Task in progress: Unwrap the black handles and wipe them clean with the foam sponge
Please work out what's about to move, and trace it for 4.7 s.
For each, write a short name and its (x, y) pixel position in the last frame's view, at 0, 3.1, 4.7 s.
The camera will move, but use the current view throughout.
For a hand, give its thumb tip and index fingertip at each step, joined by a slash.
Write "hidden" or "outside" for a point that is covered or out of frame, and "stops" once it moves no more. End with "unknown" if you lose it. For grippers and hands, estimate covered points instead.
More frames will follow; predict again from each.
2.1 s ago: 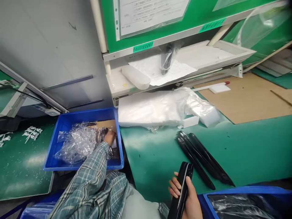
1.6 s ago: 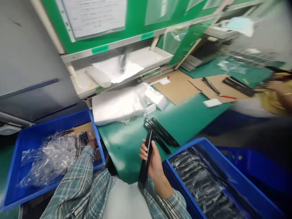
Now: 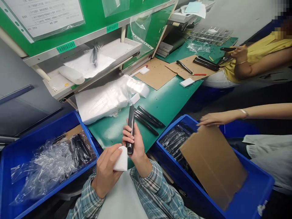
glossy black handle: (131, 130) (139, 141) hidden
white foam sponge: (120, 159) (128, 144) hidden
bundle of plastic-wrapped black handles: (80, 150) hidden (174, 72)
right hand: (133, 121)/(130, 121) (133, 138)/(136, 141) unknown

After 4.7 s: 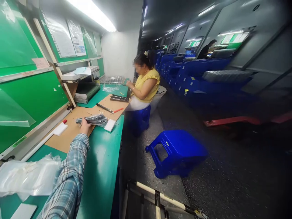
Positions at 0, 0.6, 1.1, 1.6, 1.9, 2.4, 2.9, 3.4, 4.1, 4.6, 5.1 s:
bundle of plastic-wrapped black handles: (94, 120) (99, 123) stops

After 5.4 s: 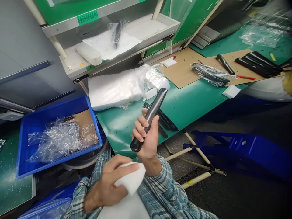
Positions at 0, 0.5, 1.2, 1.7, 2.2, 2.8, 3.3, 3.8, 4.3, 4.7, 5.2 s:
glossy black handle: (149, 120) (145, 120) (144, 116) (139, 121) (138, 122) (145, 119) (145, 120) (145, 122) (145, 124) (151, 120) (148, 123)
white foam sponge: (131, 177) (128, 159) (111, 150) (114, 154) (126, 158) (128, 160) (128, 160) (127, 165) (120, 164) (127, 160) (128, 163)
left hand: (128, 174)/(138, 161) (130, 163)/(137, 151) (104, 144)/(117, 138) (110, 147)/(114, 138) (124, 159)/(130, 151) (125, 160)/(134, 150) (126, 162)/(135, 152) (126, 167)/(134, 155) (119, 165)/(122, 154) (126, 161)/(136, 152) (126, 160)/(133, 151)
right hand: (156, 110)/(146, 111) (151, 111)/(141, 113) (145, 116)/(142, 111) (142, 117)/(137, 111) (142, 115)/(136, 113) (149, 114)/(140, 113) (153, 116)/(141, 113) (155, 117)/(143, 114) (152, 114)/(144, 112) (159, 116)/(148, 112) (155, 115)/(144, 113)

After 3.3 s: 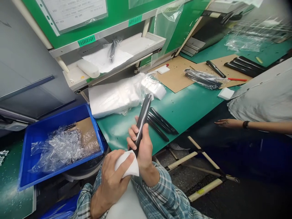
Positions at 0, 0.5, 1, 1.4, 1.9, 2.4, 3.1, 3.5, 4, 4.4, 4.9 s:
glossy black handle: (141, 125) (141, 127) (143, 129) (147, 125) (144, 128) (140, 129) (137, 127) (137, 125) (142, 132) (147, 131) (141, 133)
white foam sponge: (128, 164) (127, 170) (120, 168) (128, 165) (128, 167) (122, 167) (123, 168) (122, 166) (123, 169) (128, 177) (125, 179)
left hand: (126, 167)/(134, 156) (126, 172)/(134, 159) (120, 170)/(122, 158) (127, 166)/(135, 156) (126, 165)/(132, 155) (125, 169)/(126, 156) (124, 167)/(129, 157) (121, 166)/(128, 157) (120, 164)/(132, 162) (128, 175)/(137, 166) (125, 177)/(131, 166)
right hand: (147, 121)/(138, 119) (149, 122)/(139, 120) (148, 119)/(141, 118) (153, 121)/(144, 118) (150, 120)/(141, 119) (146, 123)/(139, 118) (139, 121)/(132, 121) (140, 119)/(133, 120) (150, 123)/(136, 122) (151, 124)/(143, 122) (146, 122)/(141, 121)

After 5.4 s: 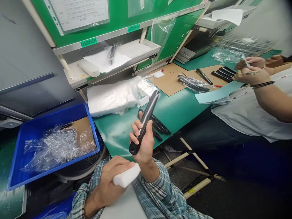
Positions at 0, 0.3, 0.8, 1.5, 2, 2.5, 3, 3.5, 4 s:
glossy black handle: (144, 122) (137, 126) (137, 127) (126, 132) (123, 138) (119, 153) (120, 157) (121, 156) (127, 150)
white foam sponge: (127, 175) (121, 163) (118, 164) (106, 158) (106, 157) (105, 137) (112, 153) (105, 138) (96, 151)
left hand: (128, 173)/(134, 162) (121, 163)/(126, 152) (121, 165)/(125, 155) (104, 170)/(109, 150) (103, 166)/(109, 147) (111, 148)/(115, 139) (110, 152)/(116, 143) (111, 153)/(116, 144) (85, 145)/(95, 134)
right hand: (149, 117)/(142, 115) (141, 120)/(136, 116) (142, 120)/(137, 117) (129, 125)/(119, 123) (126, 132)/(114, 131) (119, 143)/(111, 147) (120, 143)/(113, 151) (121, 144)/(112, 150) (126, 139)/(117, 139)

